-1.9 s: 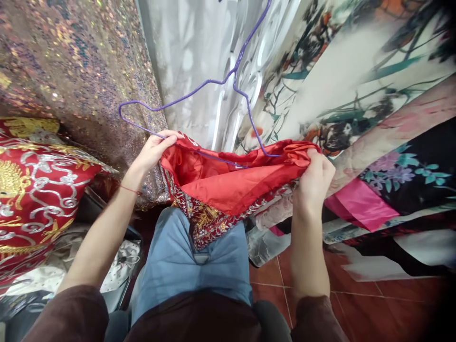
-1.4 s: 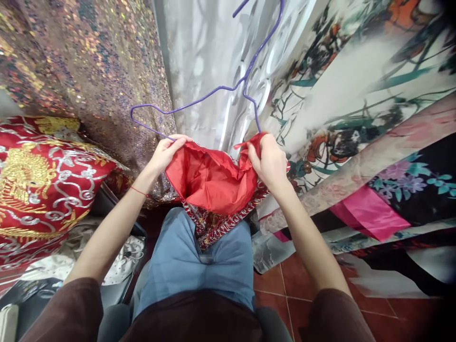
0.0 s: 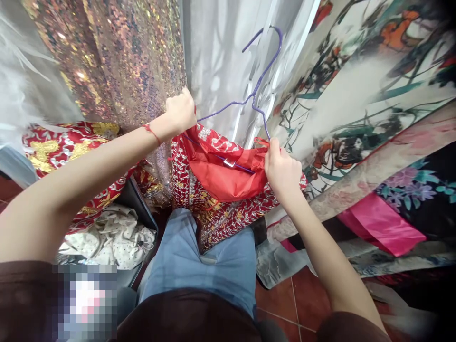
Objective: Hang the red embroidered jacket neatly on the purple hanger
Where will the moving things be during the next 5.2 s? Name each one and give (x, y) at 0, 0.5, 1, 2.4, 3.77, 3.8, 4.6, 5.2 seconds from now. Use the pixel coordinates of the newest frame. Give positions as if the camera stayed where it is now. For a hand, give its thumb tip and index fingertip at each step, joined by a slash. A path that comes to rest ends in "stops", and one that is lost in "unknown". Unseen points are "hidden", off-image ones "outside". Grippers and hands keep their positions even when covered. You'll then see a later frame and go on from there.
red embroidered skirt with drawstring: (228, 190) (222, 184) (221, 178) (213, 166) (218, 165) (215, 163) (223, 165) (229, 166)
purple wire hanger: (246, 116) (245, 115) (244, 112) (248, 102) stops
left hand: (198, 115)/(194, 104) (174, 106)/(174, 109) (167, 103)/(174, 101) (185, 101)/(172, 113) (186, 102)/(171, 115) (186, 102)/(172, 116) (187, 104)/(174, 115) (174, 157)/(177, 155)
right hand: (270, 152)/(271, 139) (287, 152)/(284, 139) (273, 182)/(268, 160) (208, 134)/(203, 129) (206, 61)/(205, 61) (206, 63)/(206, 64) (192, 166)/(194, 170) (188, 172)/(189, 179)

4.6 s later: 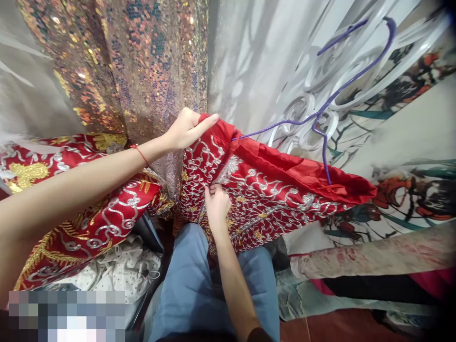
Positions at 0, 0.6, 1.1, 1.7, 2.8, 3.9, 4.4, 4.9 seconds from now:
red embroidered skirt with drawstring: (253, 192) (264, 197) (259, 195) (263, 200) (260, 205) (255, 205) (260, 206) (272, 200)
left hand: (217, 118)/(199, 130) (200, 189)/(202, 184) (205, 204)/(206, 207) (209, 215)/(210, 217) (246, 146)/(243, 149) (224, 121)/(218, 131) (245, 142)/(218, 158) (211, 185)/(218, 186)
right hand: (209, 185)/(211, 188) (206, 195)/(207, 202) (204, 199)/(203, 206) (227, 161)/(222, 169) (367, 213)/(363, 211) (347, 168)/(341, 162) (307, 166)/(307, 151) (230, 194)/(227, 185)

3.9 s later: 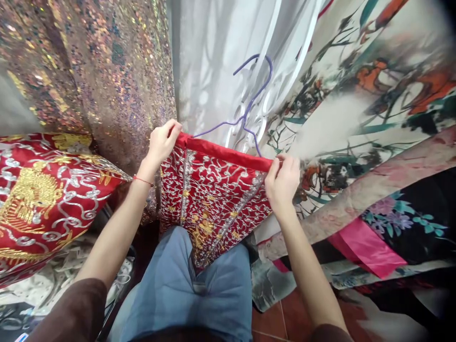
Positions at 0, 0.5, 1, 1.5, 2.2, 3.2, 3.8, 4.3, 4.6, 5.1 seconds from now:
red embroidered skirt with drawstring: (212, 195) (213, 193) (221, 187) (223, 187) (222, 187) (220, 186) (219, 190) (220, 191) (223, 187) (221, 187)
left hand: (181, 123)/(180, 132) (197, 140)/(176, 153) (168, 175)/(177, 177) (161, 194)/(164, 196) (182, 176)/(189, 177) (167, 185)/(166, 185) (155, 189)/(159, 192) (166, 187)/(171, 193) (153, 172)/(155, 165) (169, 153)/(173, 151)
right hand: (274, 159)/(274, 156) (248, 159)/(247, 147) (187, 184)/(186, 178) (181, 181)/(183, 177) (199, 196)/(193, 196) (196, 203)/(200, 203) (165, 182)/(158, 183) (175, 184)/(170, 181) (203, 180)/(201, 181) (200, 180)/(203, 173)

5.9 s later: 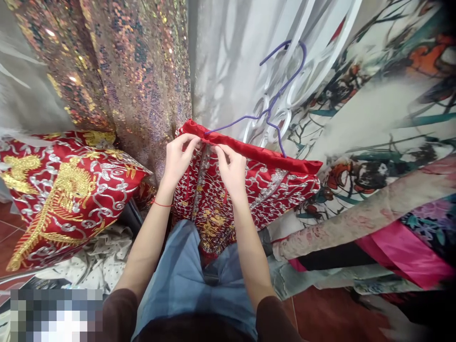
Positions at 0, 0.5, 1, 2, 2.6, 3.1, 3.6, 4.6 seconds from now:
red embroidered skirt with drawstring: (235, 187) (235, 190) (235, 196) (233, 198) (230, 193) (228, 192) (233, 191) (234, 189)
left hand: (199, 138)/(201, 142) (191, 158)/(196, 160) (201, 165)/(198, 166) (199, 148)/(198, 151) (186, 134)/(187, 134) (191, 134)/(190, 134) (194, 125)/(194, 123) (176, 132)/(177, 136)
right hand: (217, 147)/(208, 147) (220, 155)/(218, 162) (213, 160)/(206, 153) (212, 154)/(210, 153) (235, 151)/(232, 151) (237, 160)/(235, 160) (310, 172)/(301, 167) (319, 156)/(317, 174)

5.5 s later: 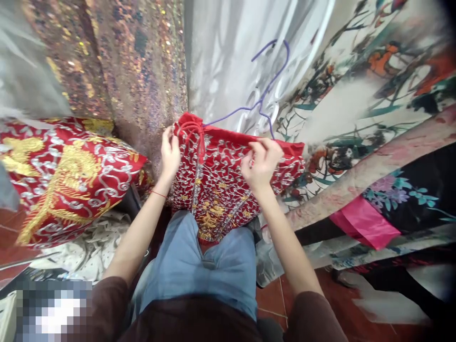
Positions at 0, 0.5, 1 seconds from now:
red embroidered skirt with drawstring: (228, 176) (218, 178) (218, 178)
red jacket with gold embroidery: (75, 173) (55, 178) outside
right hand: (249, 153)/(247, 143) (80, 190)/(60, 193) (64, 134)/(62, 124)

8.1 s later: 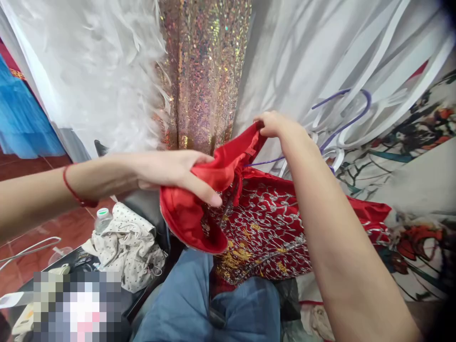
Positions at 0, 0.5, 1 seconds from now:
red jacket with gold embroidery: (214, 185) (207, 155) (218, 209)
left hand: (221, 193)/(223, 187) (202, 139)/(203, 125) (263, 152)/(262, 143)
right hand: (262, 135)/(254, 128) (273, 106)/(278, 107) (266, 135)/(267, 134)

